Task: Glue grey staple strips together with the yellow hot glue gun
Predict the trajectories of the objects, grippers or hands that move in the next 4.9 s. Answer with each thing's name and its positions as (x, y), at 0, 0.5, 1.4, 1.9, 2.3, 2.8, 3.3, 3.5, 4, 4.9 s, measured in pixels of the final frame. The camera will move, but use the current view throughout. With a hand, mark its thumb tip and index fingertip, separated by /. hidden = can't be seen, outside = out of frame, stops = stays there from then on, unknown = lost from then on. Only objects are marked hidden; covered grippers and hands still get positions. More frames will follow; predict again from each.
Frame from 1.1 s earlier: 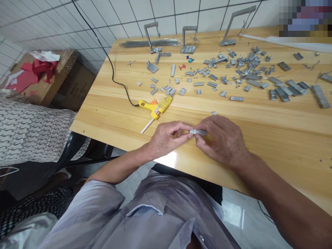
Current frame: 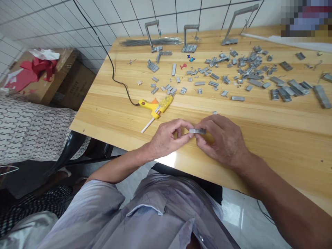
yellow hot glue gun: (158, 109) (158, 109) (158, 109) (159, 107) (155, 106) (171, 126) (173, 127) (173, 127) (174, 126) (177, 124)
grey staple strip: (197, 131) (196, 128) (199, 126) (200, 126) (200, 127) (199, 126) (201, 127) stops
left hand: (193, 135)/(192, 131) (192, 132)/(193, 129) (150, 112)/(146, 123) (147, 112)/(156, 102) (150, 108)/(156, 102) (170, 128)/(169, 128) (174, 128)/(169, 130) (174, 129)/(169, 130) (175, 128)/(169, 130) (176, 123)/(170, 126)
right hand: (198, 131)/(196, 131) (200, 130)/(196, 127) (207, 129)/(205, 125) (208, 129)/(204, 125) (209, 127)/(204, 126) (208, 126)/(203, 127) (208, 126)/(203, 129) (208, 126)/(203, 129) (207, 126)/(203, 129) (211, 126)/(205, 126)

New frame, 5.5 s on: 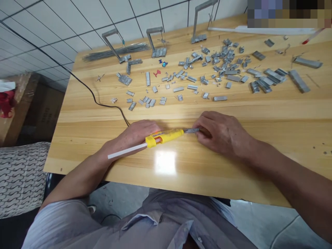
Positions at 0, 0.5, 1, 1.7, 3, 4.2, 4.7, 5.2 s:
left hand: (160, 142)/(160, 139) (164, 139)/(164, 135) (163, 138)/(161, 136) (161, 136)/(157, 137) (162, 135)/(153, 137) (162, 136)/(152, 138) (162, 136)/(156, 137) (160, 136)/(158, 136)
right hand: (202, 129)/(196, 131) (200, 127)/(195, 130) (199, 127)/(195, 130) (198, 127)/(194, 130) (199, 127)/(194, 130) (195, 128)/(191, 130) stops

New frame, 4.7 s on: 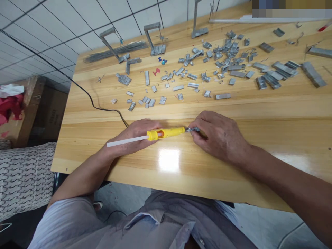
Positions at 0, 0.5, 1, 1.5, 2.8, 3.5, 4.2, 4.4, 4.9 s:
yellow hot glue gun: (163, 133) (160, 133) (152, 122) stops
grey staple strip: (193, 129) (193, 129) (192, 129) (191, 135) (191, 136) (191, 136) (190, 136) stops
left hand: (162, 137)/(156, 138) (160, 137)/(158, 137) (145, 126)/(152, 117) (173, 144)/(172, 138) (184, 139)/(183, 140) (185, 139)/(184, 140) (184, 142)/(185, 134) stops
right hand: (195, 129)/(192, 129) (196, 129)/(193, 129) (196, 128)/(193, 130) (194, 134)/(191, 136) (194, 136)/(192, 138) (193, 135)/(192, 138) (193, 136)/(192, 136) (193, 134)/(192, 136) (195, 133)/(192, 133)

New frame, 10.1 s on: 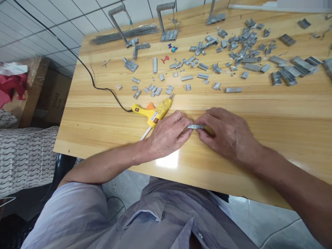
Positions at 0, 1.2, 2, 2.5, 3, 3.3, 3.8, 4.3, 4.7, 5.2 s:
left hand: (189, 130)/(191, 126) (188, 131)/(192, 125) (186, 134)/(194, 126) (187, 137)/(193, 129) (188, 136)/(193, 128) (189, 134)/(193, 126) (191, 130)/(188, 128) stops

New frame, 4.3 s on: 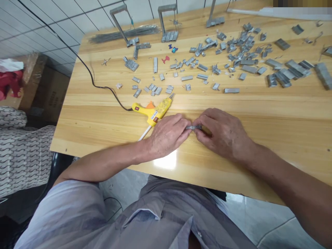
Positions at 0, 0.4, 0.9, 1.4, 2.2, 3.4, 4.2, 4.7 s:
yellow hot glue gun: (155, 111) (155, 111) (155, 111) (155, 111) (155, 111) (156, 112) (167, 132) (170, 132)
left hand: (190, 130)/(186, 129) (190, 130)/(187, 129) (190, 130)/(188, 128) (190, 130)/(190, 124) (190, 128)/(192, 126) (145, 115)/(156, 105) (160, 131)/(163, 132) (165, 130)/(163, 131)

